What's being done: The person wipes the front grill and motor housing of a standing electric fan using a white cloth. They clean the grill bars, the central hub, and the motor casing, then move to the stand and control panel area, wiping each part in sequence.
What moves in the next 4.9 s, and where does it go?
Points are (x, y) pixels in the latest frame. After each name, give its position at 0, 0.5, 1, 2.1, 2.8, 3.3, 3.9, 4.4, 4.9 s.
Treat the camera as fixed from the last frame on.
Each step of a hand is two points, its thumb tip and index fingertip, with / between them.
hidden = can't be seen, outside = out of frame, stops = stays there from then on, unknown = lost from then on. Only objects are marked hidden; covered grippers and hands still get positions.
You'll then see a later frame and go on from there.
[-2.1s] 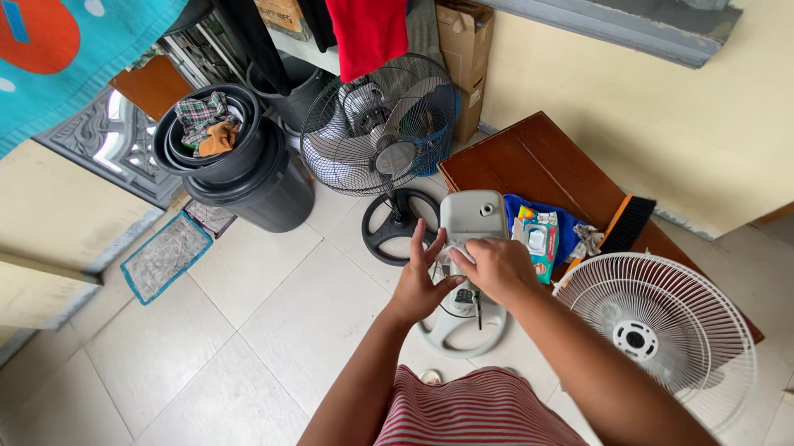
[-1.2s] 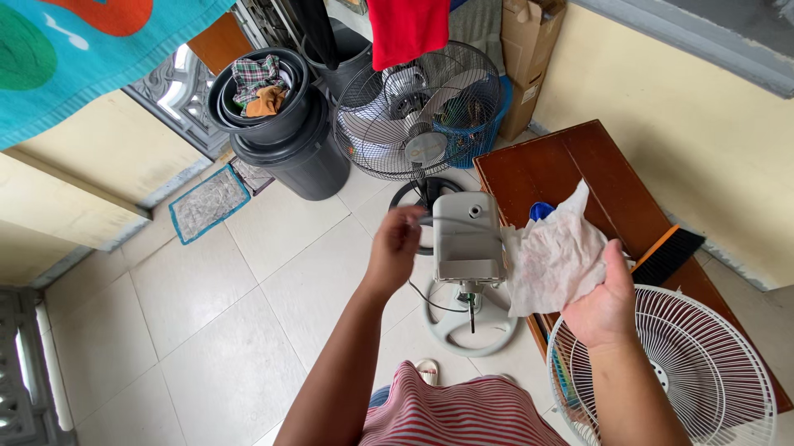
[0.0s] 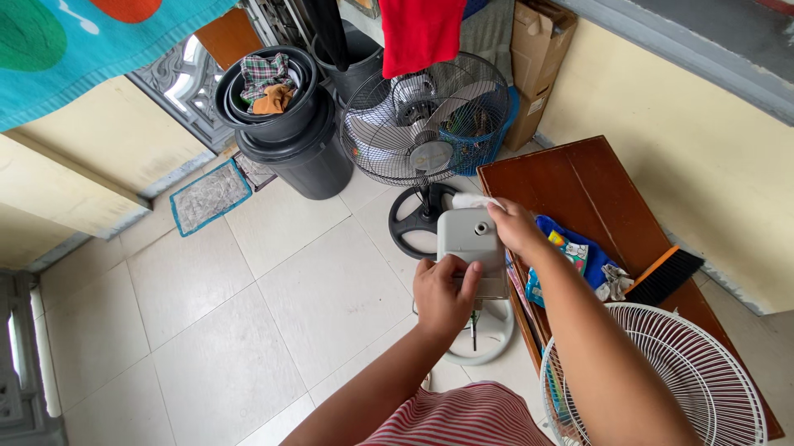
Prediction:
white cleaning wipe: (475, 201) (517, 243) (438, 273) (402, 273) (419, 242) (444, 234) (437, 224) (426, 222) (419, 226)
light grey fan stand with motor housing: (473, 248) (467, 251) (455, 234) (443, 251) (448, 248) (455, 246) (459, 256) (462, 258) (457, 254)
grey power cord: (416, 306) (404, 292) (442, 258) (328, 244) (427, 194) (352, 262) (424, 207) (422, 339) (418, 338)
left hand: (483, 270)/(463, 269) (443, 251)/(427, 255) (454, 238)/(442, 225) (380, 221)/(398, 213) (402, 223)/(404, 215) (420, 225)/(400, 213) (403, 228)/(404, 215) (406, 239)/(407, 217) (402, 242)/(401, 216)
right hand: (489, 204)/(482, 205) (525, 245)/(515, 239) (439, 282)/(441, 266) (406, 311)/(412, 251) (399, 280)/(412, 232) (392, 285)/(417, 237) (391, 261)/(413, 229) (394, 279)/(420, 234) (398, 269)/(427, 222)

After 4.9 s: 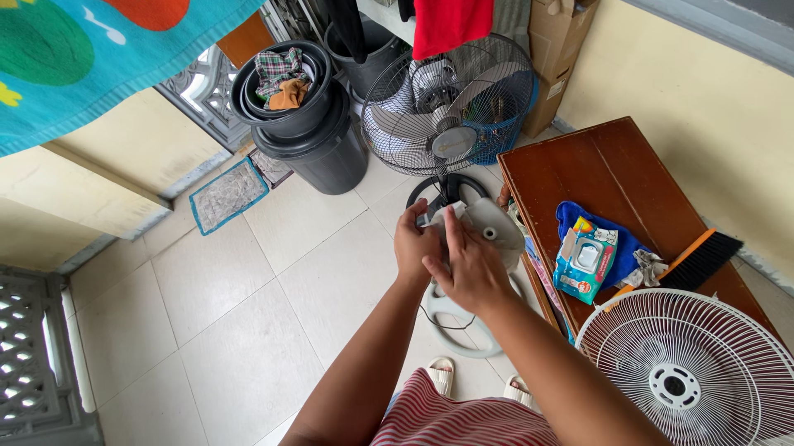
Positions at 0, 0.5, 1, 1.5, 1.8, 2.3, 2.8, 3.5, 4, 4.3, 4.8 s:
white cleaning wipe: (447, 214) (478, 287) (486, 277) (506, 267) (479, 203) (451, 208) (465, 205) (467, 199) (453, 214) (460, 225) (493, 246)
light grey fan stand with motor housing: (488, 240) (475, 243) (471, 245) (469, 247) (465, 256) (471, 257) (484, 251) (474, 245) (482, 250) stops
grey power cord: (449, 327) (447, 328) (435, 333) (412, 330) (426, 338) (437, 328) (463, 301) (467, 302) (462, 305) (471, 308) (464, 298)
left hand: (429, 232)/(426, 205) (426, 230)/(423, 209) (423, 236)/(426, 213) (420, 242)/(437, 229) (418, 249)/(435, 236) (424, 239)/(442, 230) (440, 225)/(460, 221) (430, 226)/(445, 223) (437, 228)/(439, 201) (437, 231)/(422, 190) (435, 231)/(416, 190)
right hand: (427, 259)/(453, 210) (521, 269)/(487, 251) (516, 260)/(495, 250) (478, 268)/(497, 263) (533, 219)/(520, 222) (499, 189)/(472, 196) (516, 192)/(483, 208) (502, 212)/(494, 167) (474, 200)/(457, 212) (450, 218)/(457, 243) (458, 230)/(460, 241)

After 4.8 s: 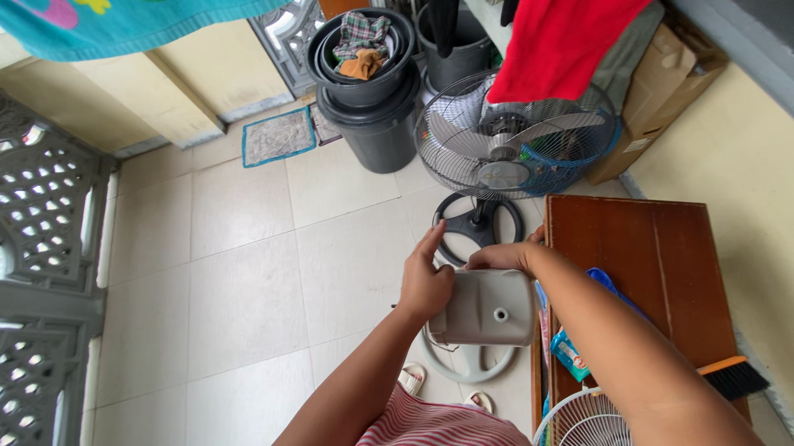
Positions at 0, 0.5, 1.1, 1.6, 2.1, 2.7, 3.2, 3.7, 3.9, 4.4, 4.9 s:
white cleaning wipe: (495, 303) (520, 340) (512, 348) (496, 349) (504, 338) (452, 334) (437, 339) (440, 342) (443, 286) (449, 305) (435, 253)
grey power cord: (440, 348) (447, 346) (433, 360) (423, 359) (420, 362) (410, 332) (420, 357) stops
left hand: (441, 271)/(440, 223) (441, 258)/(444, 219) (442, 273)/(459, 250) (433, 280)/(448, 254) (434, 279)/(444, 256) (426, 249)/(453, 254) (424, 251)/(450, 256) (425, 249)/(448, 254) (426, 245)/(445, 249) (434, 246)/(447, 247) (435, 250)/(444, 262)
right hand: (469, 269)/(467, 280) (514, 310)/(511, 294) (532, 319)/(521, 308) (532, 329)/(515, 311) (522, 335)/(510, 309) (412, 348)/(452, 333) (444, 277)/(448, 283) (446, 270)/(451, 276) (431, 281)/(448, 270) (436, 333)/(447, 332) (414, 292)/(437, 259)

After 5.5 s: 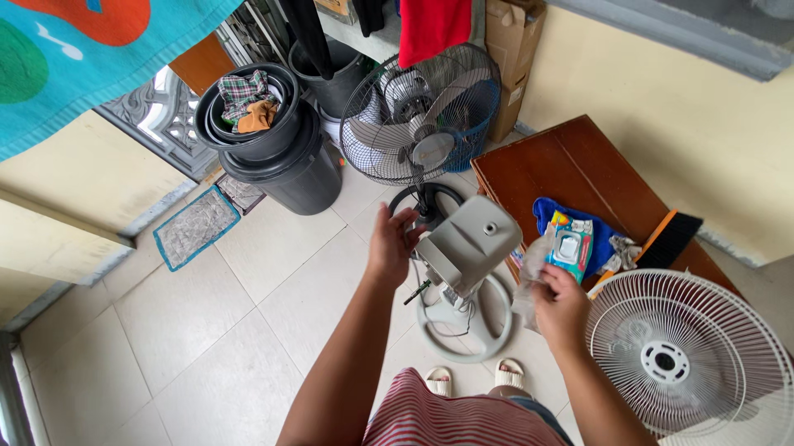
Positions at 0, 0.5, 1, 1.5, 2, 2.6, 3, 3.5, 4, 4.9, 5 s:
white cleaning wipe: (531, 279) (435, 233) (536, 217) (533, 169) (448, 210) (523, 208) (558, 284) (552, 277) (521, 293) (485, 298) (490, 301)
light grey fan stand with motor housing: (469, 244) (476, 240) (486, 221) (490, 221) (491, 231) (495, 233) (492, 243) (485, 244) stops
left hand: (385, 207)/(410, 209) (420, 224)/(426, 243) (447, 216)/(455, 209) (474, 227)/(456, 226) (478, 230)/(459, 230) (477, 232)/(460, 234) (461, 227)/(442, 230) (490, 245)/(445, 226) (488, 245)/(443, 225) stops
right hand: (533, 279)/(537, 260) (449, 282)/(447, 253) (524, 219)/(516, 208) (528, 196)/(512, 178) (462, 169)/(455, 205) (519, 224)/(506, 230) (583, 279)/(578, 276) (518, 280)/(541, 271) (500, 266)/(522, 277) (545, 267)/(515, 252) (558, 267)/(527, 253)

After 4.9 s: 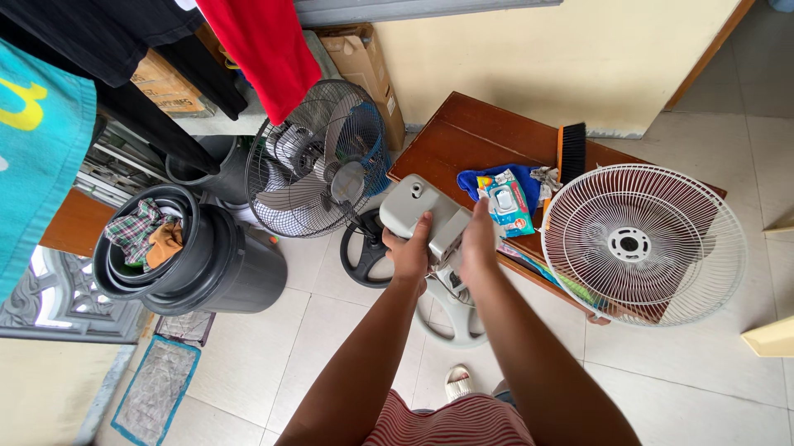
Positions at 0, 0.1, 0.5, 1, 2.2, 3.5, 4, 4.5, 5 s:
white cleaning wipe: (457, 258) (461, 257) (464, 256) (466, 255) (434, 274) (430, 284) (426, 288) (430, 271) (426, 279)
right hand: (484, 199)/(456, 206) (494, 193)/(466, 201) (493, 181)/(476, 191) (492, 188)/(461, 201) (449, 261)/(441, 242) (439, 269)/(436, 244) (446, 266)/(441, 253) (435, 267)/(437, 270) (429, 283)/(435, 271)

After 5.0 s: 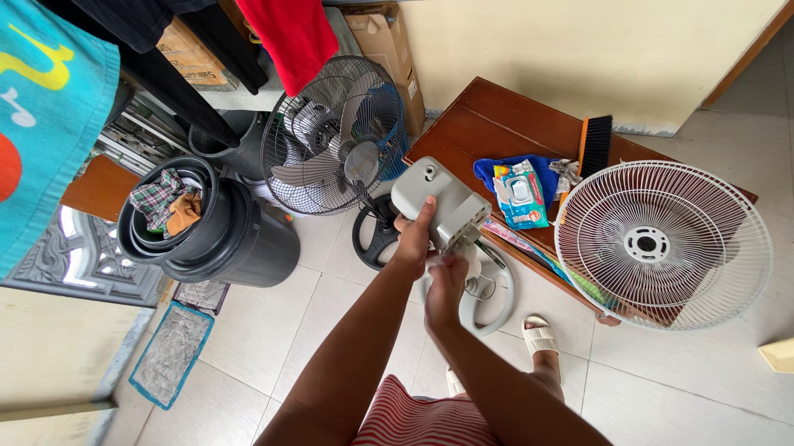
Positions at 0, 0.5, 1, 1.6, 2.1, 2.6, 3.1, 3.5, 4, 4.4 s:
white cleaning wipe: (433, 264) (433, 262) (468, 310) (592, 264) (508, 186) (522, 256) (512, 217) (485, 211) (458, 165) (433, 177)
grey power cord: (481, 291) (445, 278) (414, 267) (484, 259) (466, 148) (455, 265) stops
left hand: (430, 200)/(406, 215) (430, 200)/(406, 213) (392, 257)/(393, 265) (408, 272)/(418, 266) (408, 232)/(404, 227) (503, 264)/(500, 259) (473, 250)/(428, 225) (467, 212)/(439, 187) (443, 172)/(430, 167) (400, 166)/(426, 164)
right hand: (435, 267)/(443, 257) (430, 276)/(440, 272) (477, 284)/(470, 285) (546, 254)/(537, 253) (507, 162)/(505, 149) (527, 221)/(522, 218) (517, 197)/(510, 195) (481, 192)/(469, 186) (472, 199)/(454, 184) (453, 220)/(431, 195)

